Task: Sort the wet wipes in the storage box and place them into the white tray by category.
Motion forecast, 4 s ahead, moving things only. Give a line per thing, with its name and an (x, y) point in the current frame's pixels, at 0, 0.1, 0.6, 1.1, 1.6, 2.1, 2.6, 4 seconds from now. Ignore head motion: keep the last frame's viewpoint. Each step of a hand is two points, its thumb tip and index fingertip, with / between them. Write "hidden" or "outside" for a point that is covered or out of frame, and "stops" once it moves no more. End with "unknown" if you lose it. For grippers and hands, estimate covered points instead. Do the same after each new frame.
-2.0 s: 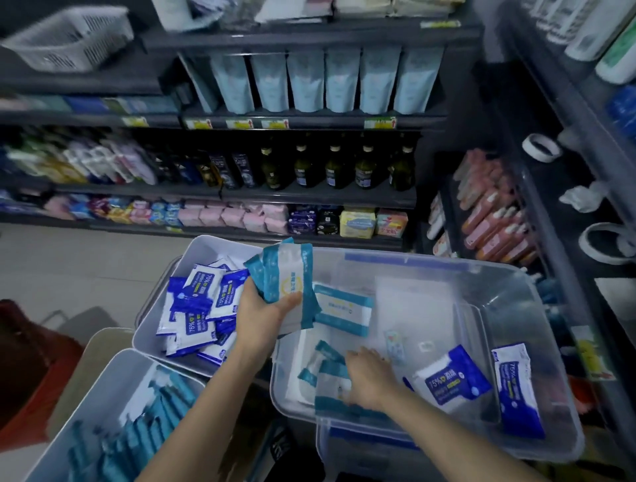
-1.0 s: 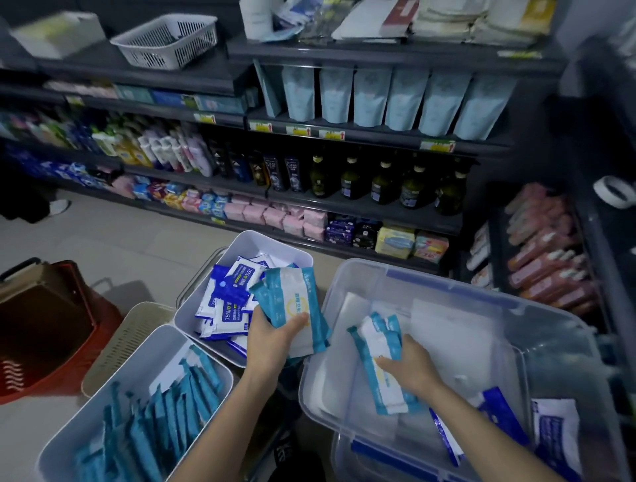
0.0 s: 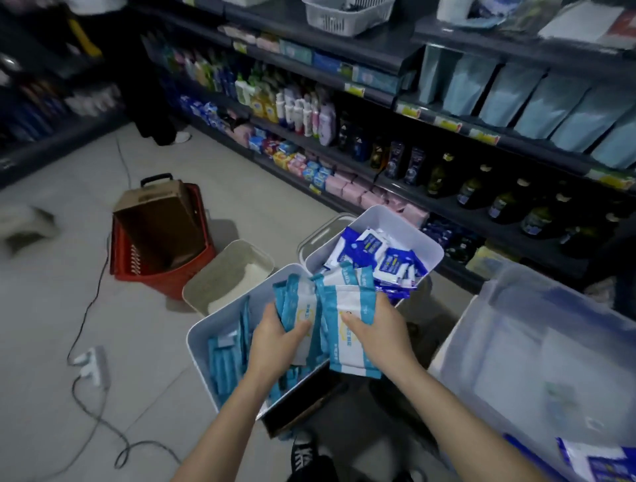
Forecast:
bunch of light blue wipe packs: (300, 316) (282, 325) (289, 317) (318, 313) hidden hidden hidden hidden
small bunch of light blue wipe packs: (350, 323) (328, 332) (310, 318) hidden hidden hidden hidden hidden
dark blue and white wipe pack: (599, 463) (599, 463) (599, 463) (599, 463) (599, 463) (599, 463) (599, 472) (339, 287)
dark blue and white wipe pack: outside outside outside outside outside outside outside (372, 306)
left hand: (308, 319)/(293, 304) (288, 326)/(275, 314) (294, 324)/(283, 312) (341, 317)/(335, 295) (524, 356)/(519, 322) (616, 455)/(598, 424) (617, 480)/(596, 457) (340, 290)/(335, 287)
right hand: (344, 310)/(357, 298) (322, 319)/(334, 308) (307, 321)/(313, 314) (366, 322)/(365, 315) (620, 415)/(609, 402) outside outside (379, 294)/(383, 289)

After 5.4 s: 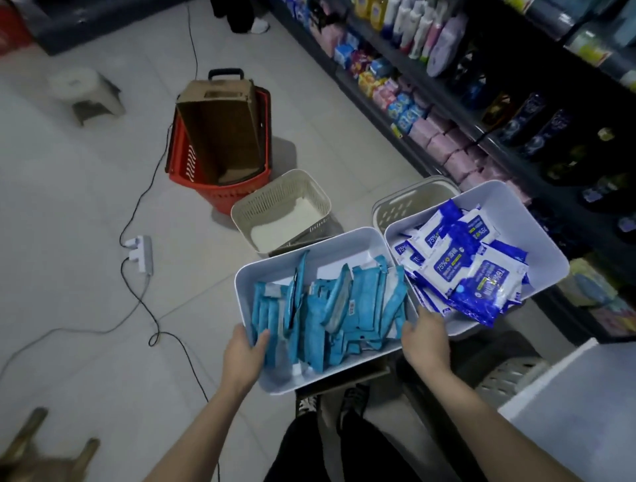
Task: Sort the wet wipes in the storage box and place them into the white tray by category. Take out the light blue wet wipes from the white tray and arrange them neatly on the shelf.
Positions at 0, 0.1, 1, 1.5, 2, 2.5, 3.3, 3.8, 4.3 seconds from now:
white tray of light blue wipes: (324, 308) (323, 310) (317, 309) (363, 260) (595, 377) outside hidden hidden hidden
left hand: (263, 330)/(253, 331) (255, 331)/(253, 335) (230, 310)/(234, 322) (253, 241)/(257, 242) (504, 315)/(508, 321) outside unknown
right hand: (409, 324)/(414, 319) (409, 319)/(414, 318) (406, 325)/(397, 331) (517, 324)/(490, 338) outside unknown

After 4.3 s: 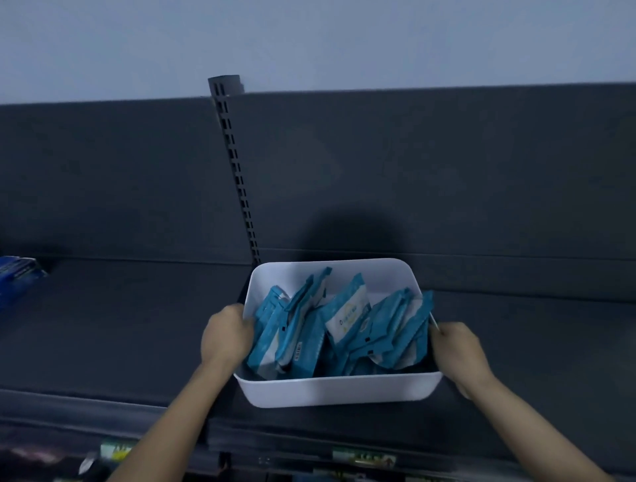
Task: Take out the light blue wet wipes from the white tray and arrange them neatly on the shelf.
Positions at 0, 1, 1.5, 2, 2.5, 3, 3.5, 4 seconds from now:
white tray of light blue wipes: (338, 333) (314, 331) stops
stack of light blue wipe packs: hidden (383, 301) (388, 298) (503, 271) (532, 342) (538, 334) (585, 380) (572, 384)
left hand: (242, 317)/(244, 331) (378, 309)/(376, 280) (366, 292)/(360, 281) (479, 257)/(487, 249) (491, 321)/(499, 318) (511, 335)/(502, 316) (586, 403)/(574, 370) (541, 367)/(554, 350)
right hand: (433, 327)/(439, 347) (427, 322)/(418, 288) (429, 304)/(439, 306) (525, 264)/(527, 270) (558, 328)/(563, 338) (572, 313)/(578, 320) (615, 387)/(624, 386) (582, 353)/(571, 341)

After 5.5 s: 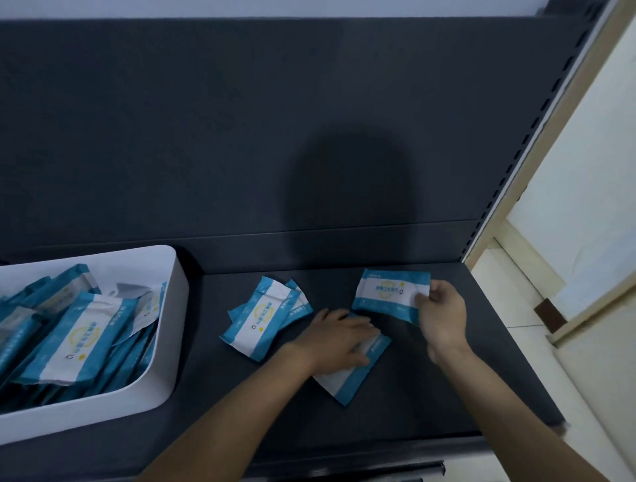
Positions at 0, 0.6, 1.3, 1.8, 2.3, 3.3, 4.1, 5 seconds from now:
stack of light blue wipe packs: (392, 294) (353, 339) (356, 353) (354, 336) (320, 321) (323, 311) (363, 313) (445, 273)
left hand: (366, 356)/(377, 324) (298, 322)/(296, 334) (256, 300)/(238, 314) (277, 315)/(274, 294) (297, 305)/(294, 288) (325, 341)/(294, 291) (361, 333)/(343, 295) (441, 265)/(434, 248)
right hand: (422, 293)/(417, 286) (377, 325)/(374, 311) (341, 360)/(352, 336) (345, 330)/(353, 320) (329, 319)/(328, 305) (328, 330)/(352, 269) (377, 321)/(394, 296) (467, 263)/(475, 251)

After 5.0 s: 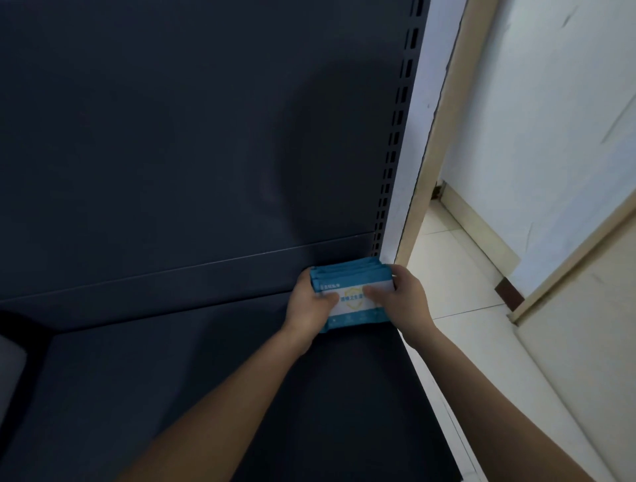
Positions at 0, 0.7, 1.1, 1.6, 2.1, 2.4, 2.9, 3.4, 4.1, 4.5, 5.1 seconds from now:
stack of light blue wipe packs: (352, 293) (355, 327) (356, 327) (353, 332) stops
left hand: (335, 292)/(328, 271) (334, 311)/(335, 289) (330, 314)/(334, 291) (326, 345)/(318, 321) (287, 348)/(280, 318) (155, 369)/(156, 334) outside outside outside outside outside
right hand: (365, 285)/(376, 268) (366, 295)/(370, 281) (373, 299)/(374, 275) (373, 336)/(377, 312) (329, 335)/(329, 311) (210, 362)/(207, 347) outside outside outside outside (1, 353)/(15, 338)

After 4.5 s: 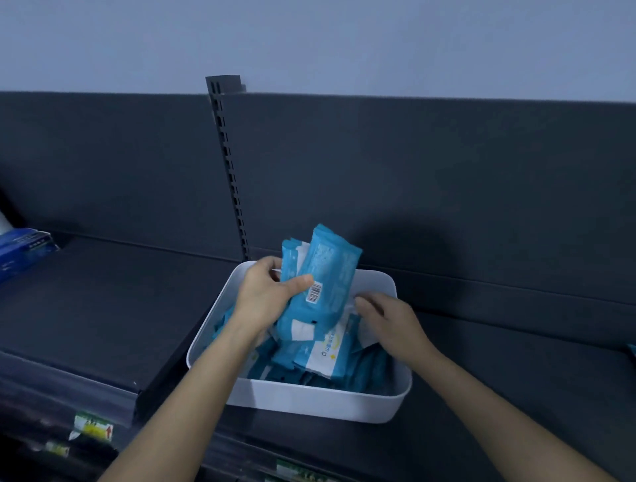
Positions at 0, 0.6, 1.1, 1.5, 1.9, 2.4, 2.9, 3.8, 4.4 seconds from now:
handful of light blue wipe packs: (316, 288) (446, 313) (496, 367) (490, 380) (498, 374) (465, 362) (511, 346) (477, 365) (474, 359)
single light blue wipe pack: hidden (534, 314) outside (623, 400) outside outside outside outside (621, 409)
left hand: (312, 279)/(297, 270) (437, 284)/(444, 288) (486, 342)/(491, 340) (477, 362)/(485, 354) (483, 344)/(495, 346) (443, 340)/(444, 341) (485, 340)/(483, 333) (480, 358)/(463, 350) (477, 362)/(448, 338)
right hand: (357, 298)/(352, 302) (517, 307)/(503, 299) (604, 364)/(618, 340) (602, 422)/(585, 397) (577, 376)/(559, 364) (574, 356)/(574, 354) (559, 360)/(559, 352) (562, 376)/(574, 363) (583, 389)/(594, 364)

